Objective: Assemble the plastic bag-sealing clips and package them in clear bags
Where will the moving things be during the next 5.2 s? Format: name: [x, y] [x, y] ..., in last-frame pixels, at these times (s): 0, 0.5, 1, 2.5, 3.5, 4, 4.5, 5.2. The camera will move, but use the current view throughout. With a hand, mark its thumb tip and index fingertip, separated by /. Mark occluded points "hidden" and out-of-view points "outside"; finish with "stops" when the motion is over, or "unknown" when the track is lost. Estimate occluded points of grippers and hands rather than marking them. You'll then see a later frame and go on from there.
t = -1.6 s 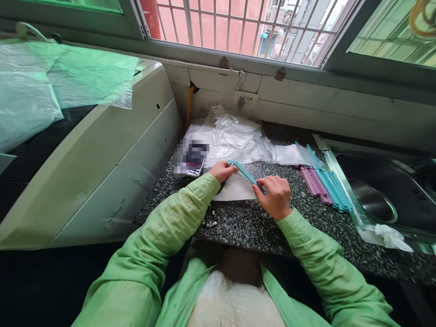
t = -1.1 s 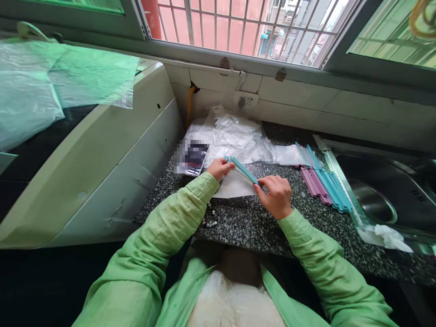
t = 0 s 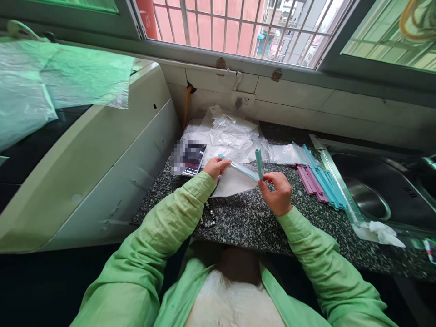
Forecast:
long teal sealing clip: [255, 172] [261, 175] [263, 175] [266, 175] [295, 160] [296, 161] [293, 162] [279, 167]
clear plastic bag: [233, 182] [234, 181] [233, 180] [237, 178] [255, 133] [247, 130] [241, 127] hidden
left hand: [234, 160]/[226, 163] [232, 159]/[225, 161] [231, 157]/[223, 160] [235, 158]/[226, 165] [251, 111]/[248, 115] unknown
right hand: [260, 180]/[261, 180] [263, 179]/[264, 177] [265, 178]/[263, 176] [262, 178]/[264, 177] [292, 162]/[294, 162] [292, 163]/[293, 162] [289, 163]/[290, 163] [277, 170]/[277, 168]

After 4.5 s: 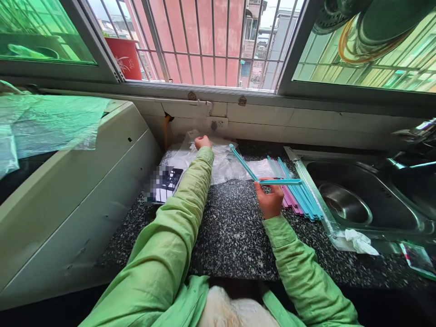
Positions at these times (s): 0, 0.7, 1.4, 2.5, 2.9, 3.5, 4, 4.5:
long teal sealing clip: [260, 180] [247, 186] [236, 204] [233, 204] [226, 201] [220, 200] stops
left hand: [206, 136]/[208, 135] [216, 151]/[212, 161] [199, 183]/[194, 194] [200, 186]/[194, 196] stops
right hand: [256, 181]/[258, 181] [245, 190]/[246, 188] [236, 208]/[237, 206] [238, 208]/[235, 203] [235, 210]/[232, 205] [232, 211]/[229, 207] stops

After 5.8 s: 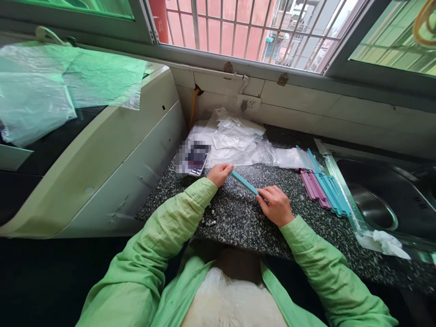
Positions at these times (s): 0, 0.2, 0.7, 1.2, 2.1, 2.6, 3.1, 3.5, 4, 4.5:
left hand: [235, 165]/[227, 174] [236, 164]/[227, 173] [242, 167]/[232, 173] [241, 167]/[232, 172] [243, 175]/[234, 176] [243, 176]/[235, 177] [243, 176]/[235, 177] [243, 177]/[234, 177] [243, 176]/[234, 178] [242, 171]/[233, 176]

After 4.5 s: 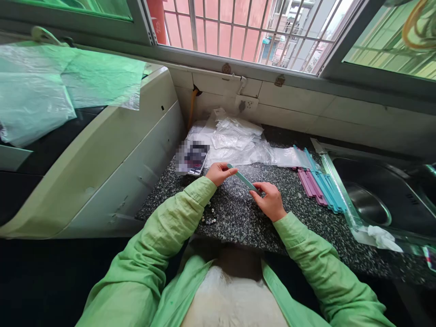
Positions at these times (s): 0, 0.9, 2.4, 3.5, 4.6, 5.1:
long teal sealing clip: [245, 180] [254, 184] [305, 181] [325, 187] [323, 183] [323, 183]
left hand: [241, 170]/[232, 175] [243, 174]/[236, 177] [295, 165]/[290, 165] [321, 173]/[313, 168] stops
right hand: [252, 190]/[251, 187] [262, 192]/[264, 191] [311, 191]/[312, 192] [330, 196]/[330, 195] [327, 194]/[327, 192] [326, 190]/[328, 189]

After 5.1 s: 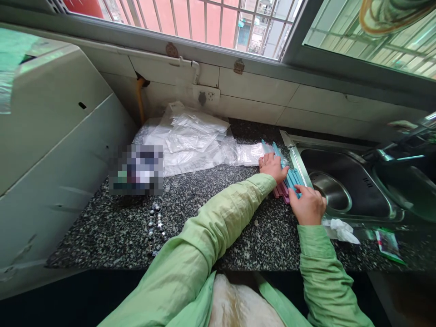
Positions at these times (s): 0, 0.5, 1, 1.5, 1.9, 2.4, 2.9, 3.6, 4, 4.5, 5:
short teal sealing clip: [268, 148] [268, 148] [268, 148] [270, 146] [270, 143] [272, 137] [271, 137] [243, 163] [214, 182] [189, 190] [189, 190]
small clear plastic bag: [250, 153] [250, 153] [250, 153] [262, 149] [262, 150] [263, 150] [261, 153] [232, 181] [206, 200] [195, 207] [194, 205]
left hand: [289, 166]/[281, 161] [275, 144]/[269, 141] [267, 149]/[263, 145] [259, 142]/[256, 139] [265, 139]/[259, 137] [270, 132]/[262, 134] [272, 126]/[262, 131] [245, 139]/[234, 145] [220, 154]/[210, 159] [198, 174]/[193, 184] [197, 179]/[196, 185]
right hand: [292, 188]/[295, 186] [288, 154]/[290, 155] [277, 158]/[279, 155] [269, 151]/[270, 149] [270, 147]/[271, 147] [269, 145]/[269, 145] [269, 144]/[270, 143] [245, 159]/[247, 158] [222, 172]/[226, 172] [207, 186]/[209, 184] [206, 187]/[207, 186]

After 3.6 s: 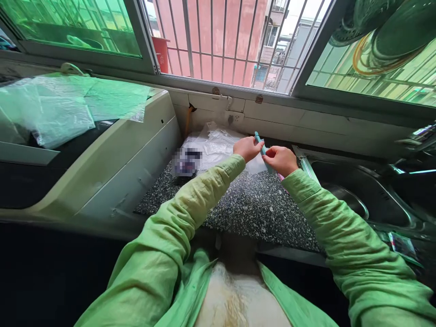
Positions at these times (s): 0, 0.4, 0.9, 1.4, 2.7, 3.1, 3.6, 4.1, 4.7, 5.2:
short teal sealing clip: [263, 151] [244, 162] [227, 167] [225, 168] [227, 168] [227, 167] [225, 171] stops
small clear plastic bag: [255, 164] [236, 176] [227, 182] [225, 182] [227, 183] [225, 181] stops
left hand: [263, 142]/[255, 147] [246, 150]/[238, 156] [229, 165]/[225, 172] [228, 169]/[226, 174] [233, 175]/[230, 179] [225, 164]/[220, 176] [224, 163]/[221, 176] [223, 162]/[220, 175] stops
right hand: [263, 155]/[264, 156] [247, 163]/[249, 164] [235, 174]/[236, 174] [233, 176]/[233, 176] [232, 179]/[234, 180] stops

